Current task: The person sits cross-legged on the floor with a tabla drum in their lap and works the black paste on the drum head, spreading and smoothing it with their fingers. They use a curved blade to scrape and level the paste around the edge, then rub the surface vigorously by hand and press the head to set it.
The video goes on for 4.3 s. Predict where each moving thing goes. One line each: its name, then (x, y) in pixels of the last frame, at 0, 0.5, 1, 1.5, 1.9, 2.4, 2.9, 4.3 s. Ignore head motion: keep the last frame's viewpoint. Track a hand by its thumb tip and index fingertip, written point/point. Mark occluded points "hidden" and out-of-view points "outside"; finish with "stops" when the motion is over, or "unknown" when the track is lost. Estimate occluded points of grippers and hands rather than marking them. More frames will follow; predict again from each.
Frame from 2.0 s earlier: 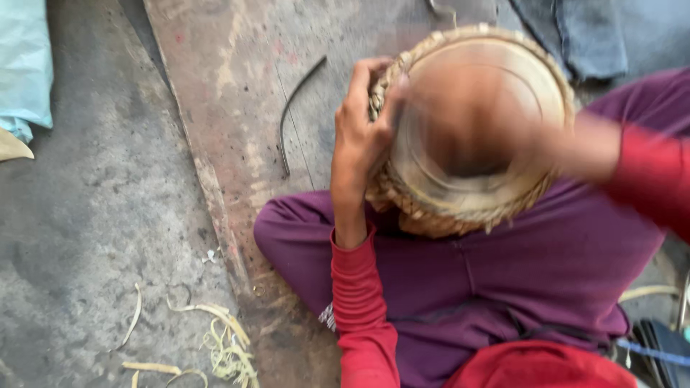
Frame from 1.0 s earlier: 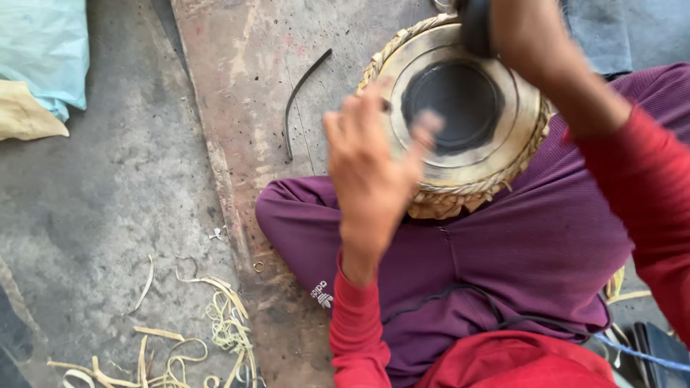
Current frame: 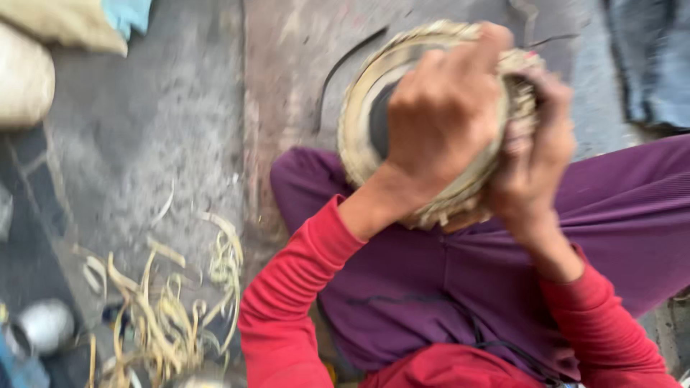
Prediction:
tabla drum: (433, 121) (473, 128) (485, 130) (489, 125) (489, 123) (489, 123) (489, 123) (480, 124)
smooth black polishing stone: hidden hidden hidden (434, 97) (405, 100) (400, 103) (407, 100) hidden
left hand: (456, 54)/(452, 18) (445, 39)/(441, 31) (472, 45)/(472, 28) (462, 46)/(450, 46) (412, 49)/(389, 67) (391, 49)/(371, 61) (416, 54)/(400, 58) (525, 32)/(512, 37)
right hand: (538, 132)/(542, 84) (594, 127)/(593, 83) (614, 140)/(608, 96) (536, 230)/(562, 162) (539, 238)/(561, 173) (533, 282)/(599, 200) (505, 211)/(522, 188) (584, 161)/(602, 97)

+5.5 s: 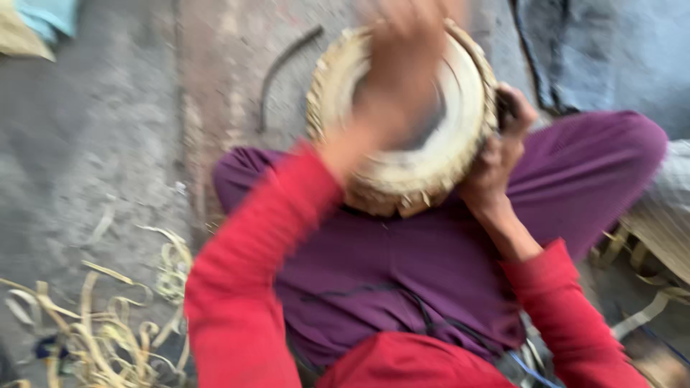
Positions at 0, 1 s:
right hand: (489, 138)/(508, 91) (462, 130)/(442, 92)

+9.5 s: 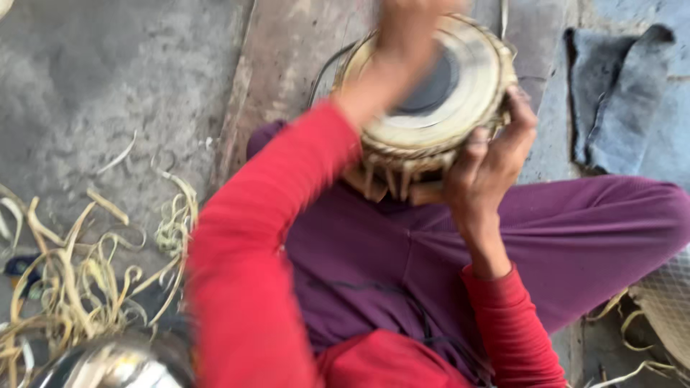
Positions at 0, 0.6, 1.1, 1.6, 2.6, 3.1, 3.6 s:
tabla drum: (420, 84) (417, 82) (422, 83) (448, 112) (456, 129) stops
smooth black polishing stone: hidden hidden hidden hidden (471, 85) (408, 159) hidden
right hand: (477, 125)/(507, 89) (470, 119)/(501, 87) (482, 134)/(511, 102) (494, 116)/(523, 86) (512, 34)/(480, 64) (440, 126)/(444, 118) (482, 55)/(487, 54)

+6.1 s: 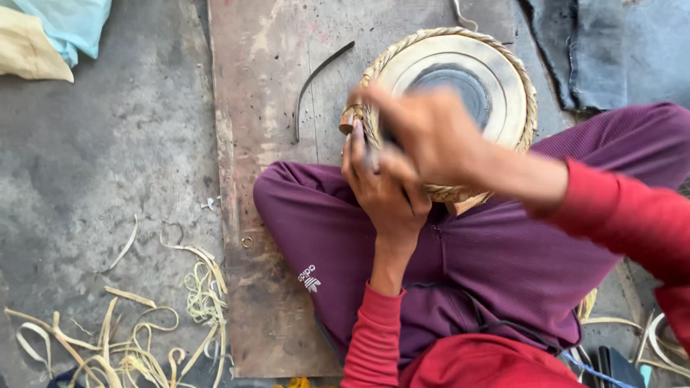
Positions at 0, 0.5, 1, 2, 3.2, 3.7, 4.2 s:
tabla drum: (448, 110) (444, 108) (439, 108) (434, 114) (456, 112) (457, 113) (415, 89)
smooth black polishing stone: (389, 133) (389, 107) (389, 73) hidden hidden hidden hidden
left hand: (406, 168)/(390, 132) (422, 153)/(391, 114) (415, 62)/(398, 64) (424, 19)/(421, 31) (478, 37)/(474, 49) (536, 101)/(526, 109) (426, 22)/(423, 31)

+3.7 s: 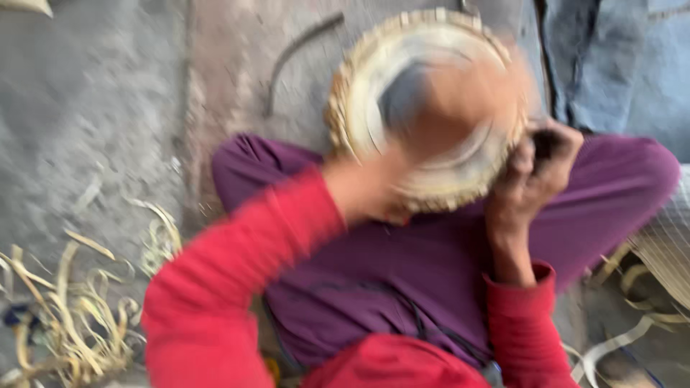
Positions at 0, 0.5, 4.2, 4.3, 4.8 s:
tabla drum: (429, 108) (385, 75) (395, 87) (409, 93) (441, 111)
left hand: (514, 108)/(503, 115) outside/(409, 10) unknown
right hand: (510, 150)/(530, 127) (484, 91)/(487, 62) (512, 109)/(503, 89) (526, 116)/(516, 95) (539, 130)/(540, 120)

